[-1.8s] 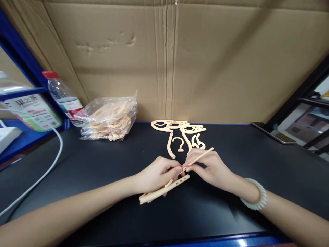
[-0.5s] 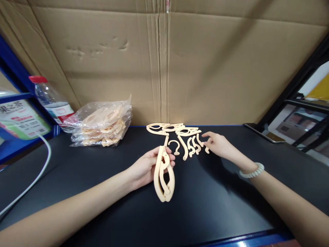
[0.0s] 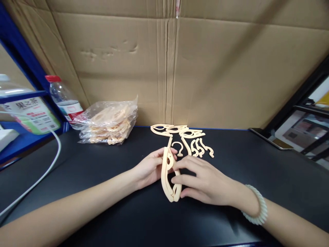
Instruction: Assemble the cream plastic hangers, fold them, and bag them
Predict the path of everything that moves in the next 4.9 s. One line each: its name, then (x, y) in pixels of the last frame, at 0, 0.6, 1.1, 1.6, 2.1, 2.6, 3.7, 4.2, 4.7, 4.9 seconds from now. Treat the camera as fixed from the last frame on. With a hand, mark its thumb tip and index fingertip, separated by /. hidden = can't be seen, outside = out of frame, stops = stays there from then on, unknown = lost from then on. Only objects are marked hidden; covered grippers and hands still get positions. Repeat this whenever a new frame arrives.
cream folding hanger body: (166, 175) (174, 171) (169, 169) (172, 166) (169, 165) (166, 161) (169, 164) (168, 165) (168, 157) (173, 160)
curved cream hanger arm: (178, 179) (185, 177) (187, 173) (196, 163) (197, 158) (189, 144) (191, 148) stops
cream hanger hook: hidden hidden (178, 170) (180, 166) (177, 164) (174, 160) (176, 164) (184, 176) (172, 187) (169, 182)
small cream hanger clip: hidden hidden hidden hidden hidden hidden hidden hidden (199, 165) (198, 180)
left hand: (174, 161)/(175, 152) (181, 161)/(184, 157) (176, 161)/(174, 156) (179, 157)/(177, 160) (174, 153)/(174, 163) (170, 149)/(172, 161) (175, 154)/(177, 154) (175, 155)/(176, 151) (171, 157)/(177, 149) (172, 162)/(178, 155)
right hand: (181, 188)/(176, 181) (180, 187)/(183, 182) (180, 187)/(183, 183) (184, 176)/(184, 180) (186, 174)/(187, 183) (198, 152)/(189, 155) (184, 175)/(175, 174) (185, 171)/(177, 152) (190, 152)/(190, 152) (185, 160)/(183, 165)

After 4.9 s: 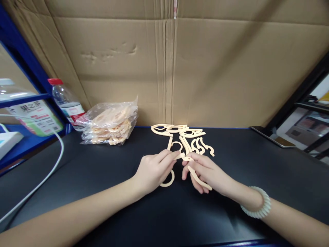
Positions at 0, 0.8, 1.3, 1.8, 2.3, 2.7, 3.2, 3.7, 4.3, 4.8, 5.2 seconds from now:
cream folding hanger body: (174, 159) (168, 159) (156, 168) (162, 168) (167, 163) (166, 150) (157, 156) (150, 143) (163, 149) (164, 143) (165, 143)
cream hanger hook: (170, 181) (164, 187) (169, 176) (174, 165) (185, 165) (187, 169) (189, 175) (189, 155) (180, 151) (178, 147) (178, 147)
small cream hanger clip: (198, 178) (202, 150) (206, 144) (202, 145) (205, 145) (205, 145) (205, 145) hidden hidden (204, 149) (204, 148)
left hand: (172, 161)/(179, 154) (171, 158)/(172, 164) (168, 148)/(169, 157) (167, 146)/(163, 152) (165, 146)/(162, 143) (179, 169)/(181, 168) (184, 180)/(176, 180) (169, 158)/(169, 160) (169, 162)/(176, 159) (170, 160)/(171, 159) (170, 161)/(170, 159)
right hand: (185, 159)/(184, 164) (200, 149)/(200, 160) (207, 142)/(199, 146) (200, 147)/(195, 144) (181, 179)/(180, 175) (183, 173)/(186, 173) (181, 187)/(186, 182) (186, 158)/(183, 156) (183, 154)/(178, 150) (203, 155)/(198, 142) (209, 159)/(197, 146)

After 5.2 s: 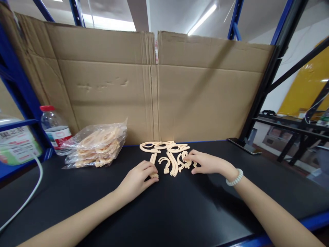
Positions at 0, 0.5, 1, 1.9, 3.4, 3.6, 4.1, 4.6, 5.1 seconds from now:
cream folding hanger body: (152, 160) (152, 160) (151, 160) (151, 161) hidden (147, 166) stops
cream folding hanger body: (178, 148) (178, 148) (178, 148) (178, 148) (167, 175) (165, 186) (156, 177) (159, 181) (152, 202)
small cream hanger clip: hidden hidden hidden hidden hidden hidden hidden (184, 145) (175, 158)
left hand: (158, 177)/(158, 175) (157, 178)/(158, 176) (157, 178)/(157, 176) (156, 177)/(158, 177) (155, 171)/(158, 166) (166, 184)/(167, 179) (153, 170)/(154, 175) (161, 181)/(160, 180) (165, 181)/(162, 186)
right hand: (193, 172)/(183, 160) (186, 173)/(179, 166) (191, 172)/(184, 164) (176, 176)/(174, 172) (175, 159)/(173, 156) (172, 168)/(167, 162) (177, 168)/(178, 173) (179, 155)/(184, 157) (169, 175)/(173, 173)

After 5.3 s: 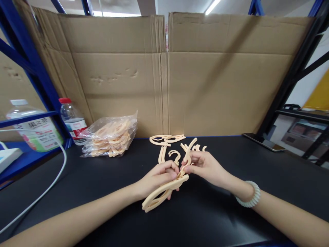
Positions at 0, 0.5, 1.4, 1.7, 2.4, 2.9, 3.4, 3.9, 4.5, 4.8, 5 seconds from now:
cream folding hanger body: (164, 191) (162, 192) (163, 198) (162, 199) (160, 193) (159, 180) (162, 177) (163, 177) (167, 173) (168, 168) (168, 164)
curved cream hanger arm: hidden hidden hidden hidden hidden hidden (169, 181) (171, 181) (177, 172) (187, 157) (194, 155)
small cream hanger clip: (189, 150) (190, 158) (197, 179) (197, 184) (205, 179) (197, 146) (200, 151) (201, 150) stops
left hand: (180, 174)/(178, 175) (182, 175)/(179, 180) (182, 178)/(174, 189) (181, 178)/(176, 190) (179, 172)/(174, 187) (174, 164)/(178, 167) (173, 161)/(175, 161) (173, 161)/(175, 158) (175, 161)/(180, 165) stops
right hand: (182, 169)/(185, 167) (181, 170)/(185, 171) (188, 172)/(184, 185) (188, 176)/(183, 187) (188, 170)/(183, 178) (202, 150)/(198, 144) (198, 153)/(195, 149) (195, 150)/(189, 145) (173, 188)/(177, 190) (179, 174)/(178, 176) (185, 168)/(183, 175)

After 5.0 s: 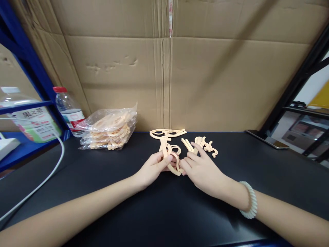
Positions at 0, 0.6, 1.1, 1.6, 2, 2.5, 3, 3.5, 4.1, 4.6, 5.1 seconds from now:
cream folding hanger body: (168, 159) (166, 159) (165, 157) (165, 158) (166, 158) (168, 162) (170, 165) (167, 165) (166, 156) (171, 161) (175, 165)
curved cream hanger arm: (196, 151) (197, 148) (204, 135) (195, 148) stops
cream hanger hook: (176, 161) (175, 159) (173, 157) (173, 157) (173, 157) (176, 163) (179, 164) (180, 169) (177, 182) (167, 186) hidden
small cream hanger clip: hidden hidden hidden hidden hidden hidden hidden (177, 153) (193, 159) (197, 176) (197, 183)
left hand: (176, 157)/(178, 159) (173, 152)/(175, 160) (171, 150)/(172, 158) (172, 150)/(173, 158) (171, 150)/(173, 155) (175, 155)/(176, 157) (176, 160)/(176, 160) (175, 158)/(175, 158) (171, 155)/(173, 158) (171, 164)/(175, 159) (169, 167)/(171, 170)
right hand: (186, 164)/(184, 170) (185, 164)/(185, 172) (201, 145)/(198, 150) (199, 155)/(194, 159) (201, 154)/(190, 159) (184, 175)/(174, 179) (184, 172)/(180, 181) (182, 168)/(177, 163) (188, 152)/(184, 147) (181, 161)/(181, 170) (179, 170)/(182, 178)

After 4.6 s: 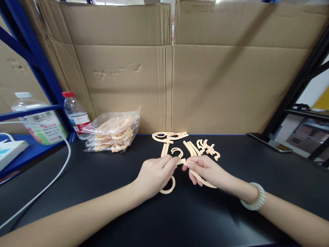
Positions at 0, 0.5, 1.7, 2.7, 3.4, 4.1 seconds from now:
cream folding hanger body: (174, 163) (178, 167) (168, 169) (176, 168) (159, 160) (155, 146)
cream hanger hook: (170, 188) hidden (179, 166) (188, 173) (189, 178) (184, 156)
small cream hanger clip: (200, 178) (200, 185) (203, 147) (199, 144) stops
left hand: (174, 166)/(178, 161) (172, 169)/(174, 173) (168, 150)/(164, 158) (180, 175)/(186, 171) (179, 180)/(179, 187) (156, 157)/(160, 162)
right hand: (184, 163)/(184, 173) (182, 172)/(185, 181) (206, 148)/(195, 146) (186, 176)/(190, 177) (185, 184)/(189, 187) (184, 167)/(180, 167)

